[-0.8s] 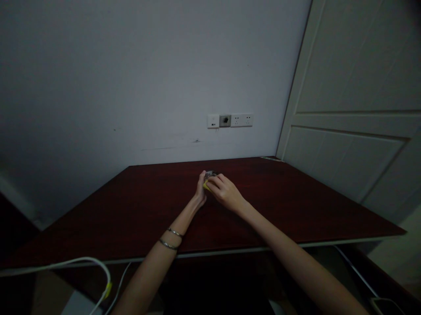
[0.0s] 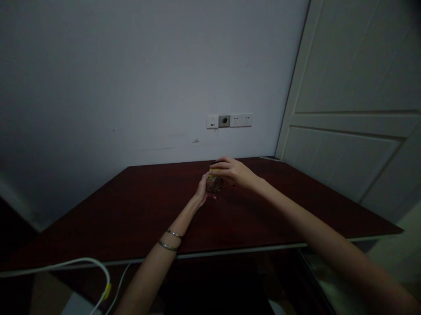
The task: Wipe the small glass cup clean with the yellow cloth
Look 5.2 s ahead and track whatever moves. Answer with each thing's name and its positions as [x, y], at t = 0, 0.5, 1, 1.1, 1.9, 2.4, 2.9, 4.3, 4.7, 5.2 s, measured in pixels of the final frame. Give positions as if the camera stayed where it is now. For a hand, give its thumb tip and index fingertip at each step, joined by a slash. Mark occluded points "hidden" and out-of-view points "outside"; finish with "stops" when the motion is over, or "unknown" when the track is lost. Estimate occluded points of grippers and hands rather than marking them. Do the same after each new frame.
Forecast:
small glass cup: [214, 184] [213, 184] [207, 181] [206, 181] [204, 180] [206, 179] [209, 178] [212, 185] [211, 185] [209, 183]
yellow cloth: [214, 171] [215, 177] [224, 180] [223, 180] [218, 182] [217, 182] [217, 182] [227, 182] stops
right hand: [219, 178]/[209, 175] [220, 180]/[211, 178] [223, 178]/[215, 173] [223, 179]/[214, 174] [220, 191]/[212, 187] [217, 193]/[209, 190] [215, 193]/[207, 189] [222, 178]/[215, 174] [224, 178]/[217, 175] [223, 176]/[216, 172]

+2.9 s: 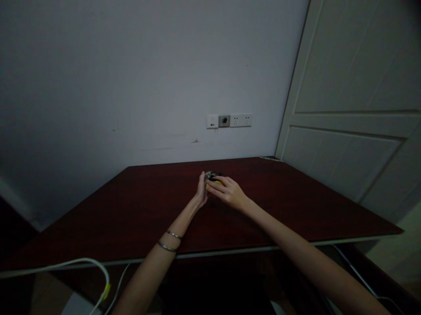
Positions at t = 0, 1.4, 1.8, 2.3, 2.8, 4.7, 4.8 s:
yellow cloth: [217, 183] [226, 182] [227, 183] [224, 181] [223, 178] [213, 175] [219, 172]
right hand: [215, 193]/[207, 190] [222, 179]/[214, 175] [224, 179]/[217, 175] [222, 176]/[215, 172] [222, 174]/[215, 169] [214, 174]/[209, 167] [218, 169]/[214, 162]

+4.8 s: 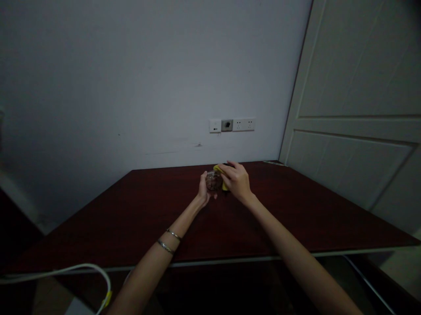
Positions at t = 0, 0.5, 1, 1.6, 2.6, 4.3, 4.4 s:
small glass cup: [214, 181] [212, 187] [212, 185] [207, 183] [204, 181] [213, 192] [214, 191]
yellow cloth: [222, 178] [211, 178] [213, 177] [216, 177] [215, 172] [211, 185] [212, 184]
left hand: [206, 172]/[217, 178] [206, 173]/[218, 183] [206, 173]/[217, 183] [199, 174]/[212, 178] [197, 175]/[209, 179] [207, 178]/[220, 183] [207, 177]/[220, 184]
right hand: [222, 174]/[217, 167] [216, 187]/[208, 182] [221, 184]/[212, 183] [224, 186]/[214, 182] [221, 182]/[211, 176] [216, 190]/[207, 181] [217, 189]/[208, 180]

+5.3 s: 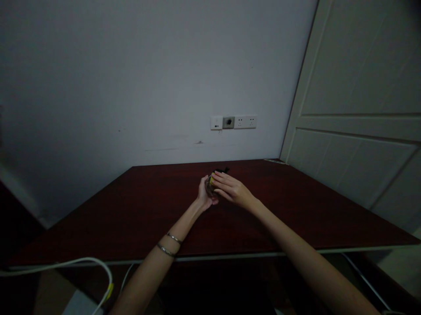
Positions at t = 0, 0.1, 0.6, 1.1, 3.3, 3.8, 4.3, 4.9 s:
yellow cloth: [214, 181] [214, 181] [212, 185] [205, 188] [209, 181] [210, 181] [210, 188] [207, 186]
left hand: [208, 176]/[215, 186] [209, 177]/[216, 187] [205, 177]/[214, 185] [201, 179]/[213, 186] [205, 177]/[215, 186] [205, 178]/[214, 187] [205, 178]/[211, 182] [200, 178]/[209, 181]
right hand: [219, 192]/[211, 182] [218, 192]/[210, 183] [217, 196]/[208, 186] [209, 195]/[201, 183] [213, 187]/[207, 177] [213, 188]/[207, 179] [208, 200]/[200, 193] [209, 194]/[202, 186]

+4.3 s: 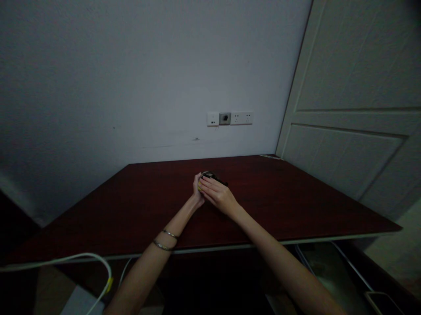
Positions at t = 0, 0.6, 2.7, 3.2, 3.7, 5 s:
yellow cloth: [205, 183] [203, 181] [205, 179] [207, 182] [215, 188] [217, 182]
right hand: [204, 195]/[196, 188] [204, 189]/[197, 181] [208, 185]/[201, 177] [211, 189]/[204, 182] [215, 187]/[209, 179] [220, 171]/[216, 165]

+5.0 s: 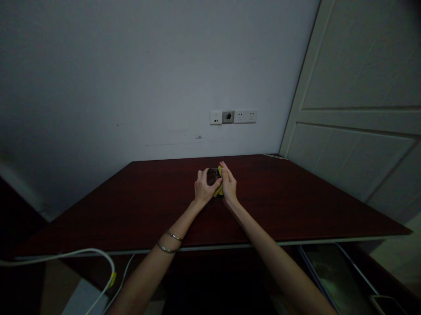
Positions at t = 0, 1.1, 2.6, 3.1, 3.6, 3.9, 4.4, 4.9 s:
small glass cup: [212, 178] [214, 180] [215, 180] [214, 182] [215, 187] [216, 182] stops
yellow cloth: [220, 181] [223, 179] [225, 187] [223, 191] [224, 187] stops
left hand: [221, 180]/[212, 170] [221, 190]/[214, 174] [224, 188]/[210, 170] [220, 193]/[214, 178] [217, 200]/[217, 180] [217, 192]/[213, 174] [218, 190]/[210, 168] [217, 196]/[215, 176]
right hand: [224, 170]/[220, 164] [229, 172]/[221, 169] [224, 171]/[222, 170] [223, 171]/[219, 171] [222, 171]/[217, 176] [229, 169]/[221, 171] unknown

